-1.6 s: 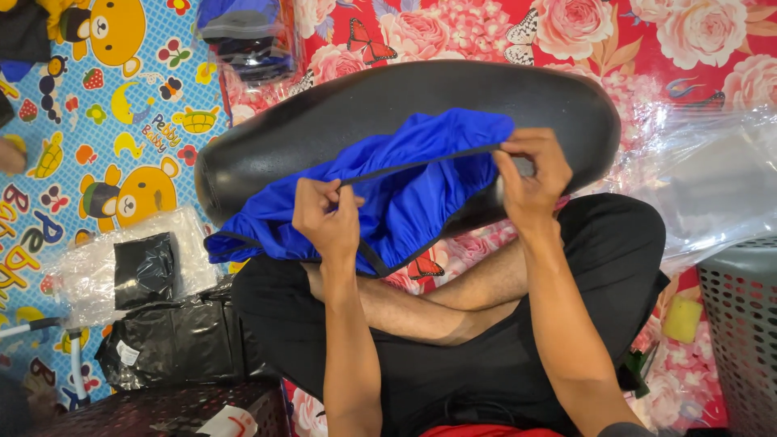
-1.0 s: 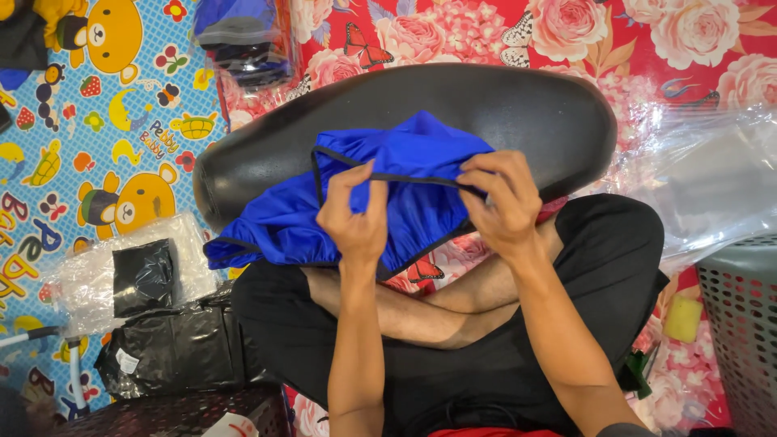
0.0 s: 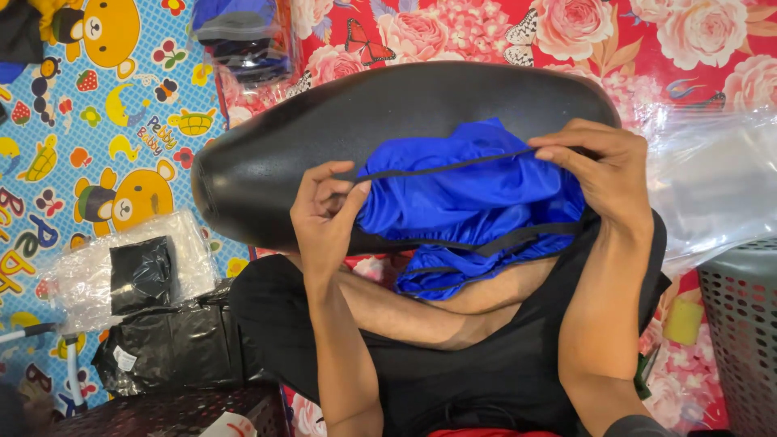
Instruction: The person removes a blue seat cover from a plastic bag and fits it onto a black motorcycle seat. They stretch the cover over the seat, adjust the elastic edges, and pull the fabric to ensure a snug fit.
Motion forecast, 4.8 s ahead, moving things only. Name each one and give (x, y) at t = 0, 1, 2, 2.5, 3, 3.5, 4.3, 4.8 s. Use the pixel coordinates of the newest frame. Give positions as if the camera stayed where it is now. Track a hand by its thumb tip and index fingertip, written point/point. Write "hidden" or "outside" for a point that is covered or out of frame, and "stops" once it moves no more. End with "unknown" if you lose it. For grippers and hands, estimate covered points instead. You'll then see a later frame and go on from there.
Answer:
blue seat cover with black trim: (467, 200) (475, 207) (431, 194) (418, 177) (401, 169) (406, 170) (427, 178) (423, 180)
left hand: (364, 185)/(349, 169) (391, 219)/(387, 206) (362, 203)/(326, 181) (333, 183)/(333, 194) (298, 195)/(293, 205) (285, 190)/(285, 204) (344, 216)/(334, 237) (305, 176)/(310, 188)
right hand: (535, 149)/(535, 140) (529, 159)/(535, 160) (480, 146)/(494, 160) (473, 188)/(486, 159) (491, 149)/(507, 155) (534, 130)/(532, 133) (537, 166)/(542, 182) (538, 123)/(535, 139)

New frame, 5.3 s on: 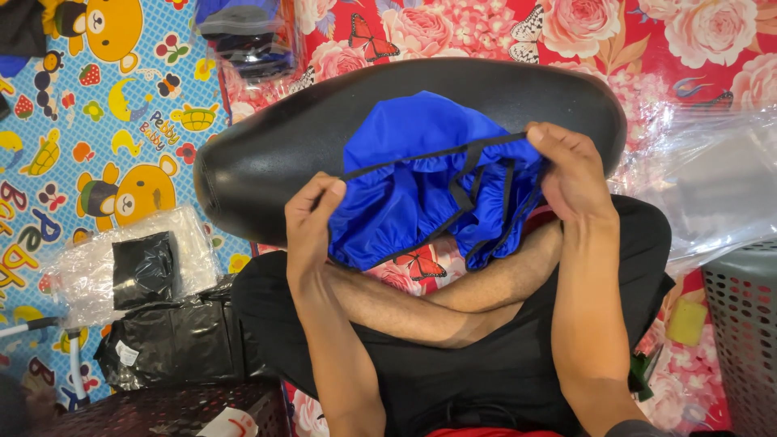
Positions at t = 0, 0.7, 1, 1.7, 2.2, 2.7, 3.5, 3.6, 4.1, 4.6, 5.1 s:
blue seat cover with black trim: (427, 176) (371, 174) (376, 172) (378, 170) (389, 167) (383, 175) (391, 170) (400, 156) (419, 151) (409, 148) (424, 144)
left hand: (341, 182)/(348, 194) (206, 220)/(201, 211) (300, 186)/(270, 170) (335, 164)/(334, 166) (359, 178)/(357, 182) (307, 151)/(311, 155) (315, 163)/(316, 159) (311, 168)/(311, 160) (320, 219)/(325, 232) (265, 191)/(248, 171) (275, 209)/(275, 207)
right hand: (533, 133)/(527, 140) (535, 130)/(538, 142) (530, 126)/(528, 129) (539, 131)/(542, 135) (552, 126)/(551, 127) (578, 108)/(576, 122) (587, 116)/(570, 116) (615, 144)/(621, 120) (633, 107)/(617, 123) (634, 101)/(645, 94) (661, 111)/(660, 96)

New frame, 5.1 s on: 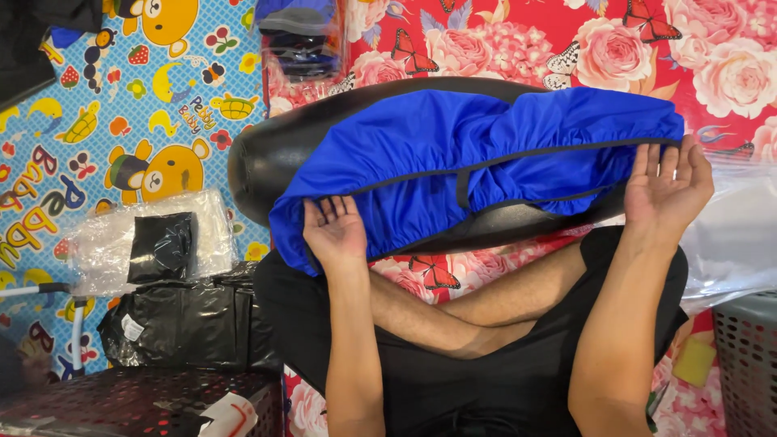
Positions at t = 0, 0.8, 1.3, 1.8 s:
blue seat cover with black trim: (461, 155) (472, 161) (454, 99) (455, 145)
left hand: (308, 201)/(307, 199) (268, 207)/(244, 203) (90, 104)/(80, 77) (245, 179)/(260, 177)
right hand: (694, 150)/(691, 136) (739, 169)/(742, 166) outside (711, 121)/(699, 103)

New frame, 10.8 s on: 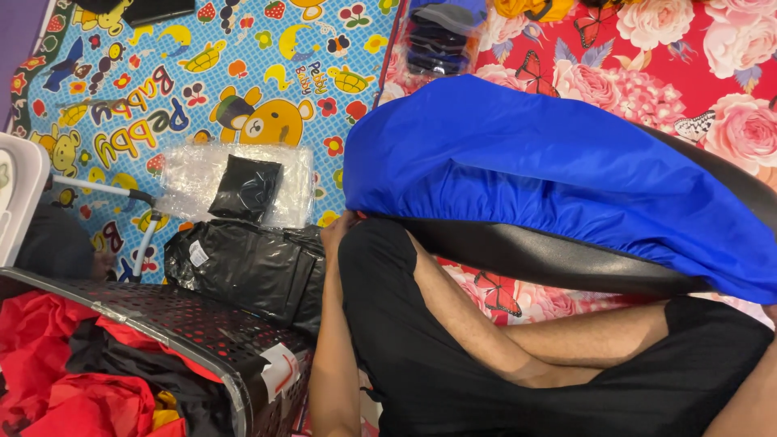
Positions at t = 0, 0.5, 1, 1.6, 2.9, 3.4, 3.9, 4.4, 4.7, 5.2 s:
blue seat cover with black trim: (534, 176) (536, 175) (544, 178) (546, 174) (581, 201) (580, 196) (633, 182) (615, 175) (621, 167) (707, 198)
left hand: (355, 215)/(354, 217) (366, 201)/(368, 207) (363, 216)/(365, 216) (461, 213)/(460, 209) (647, 303)/(639, 293) outside outside outside outside outside

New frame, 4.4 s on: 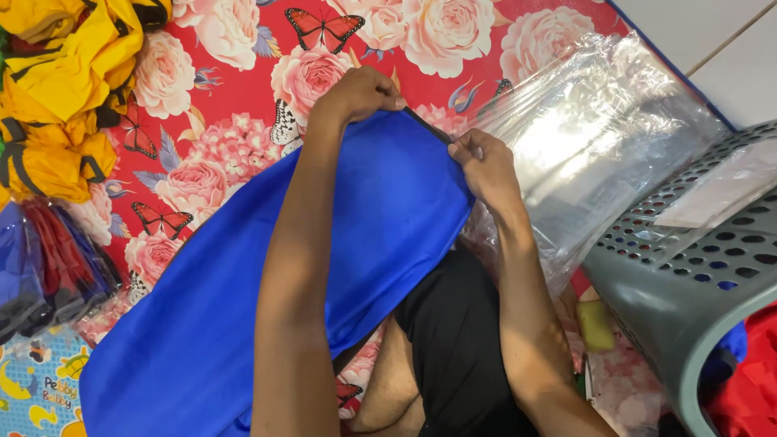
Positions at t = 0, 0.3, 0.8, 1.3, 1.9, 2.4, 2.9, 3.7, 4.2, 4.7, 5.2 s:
blue seat cover with black trim: (249, 291) (241, 288) (300, 261) (280, 278) (283, 289) (275, 292) (286, 280) (295, 284) (300, 291) (286, 284) (309, 291)
black motorcycle seat: (346, 356) (346, 356) (346, 356) (445, 137) (447, 141) (449, 142) (449, 143) (452, 143) (448, 148) (424, 126) (430, 127)
left hand: (403, 108)/(399, 105) (404, 105)/(395, 107) (394, 96)/(397, 113) (393, 116)/(365, 132) (383, 97)/(353, 126) (364, 111)/(366, 127) (408, 96)/(386, 115) (450, 103)/(420, 129) (442, 132)/(406, 139) (414, 106)/(350, 108) (411, 102)/(361, 110)
right hand: (452, 148)/(458, 156) (454, 141)/(460, 152) (452, 142)/(458, 151) (462, 157)/(463, 161) (467, 161)/(466, 165) (465, 160)/(467, 168) (468, 160)/(479, 173) (468, 162)/(472, 167) (461, 190)/(469, 177) (440, 224)/(421, 195) (452, 176)/(447, 172)

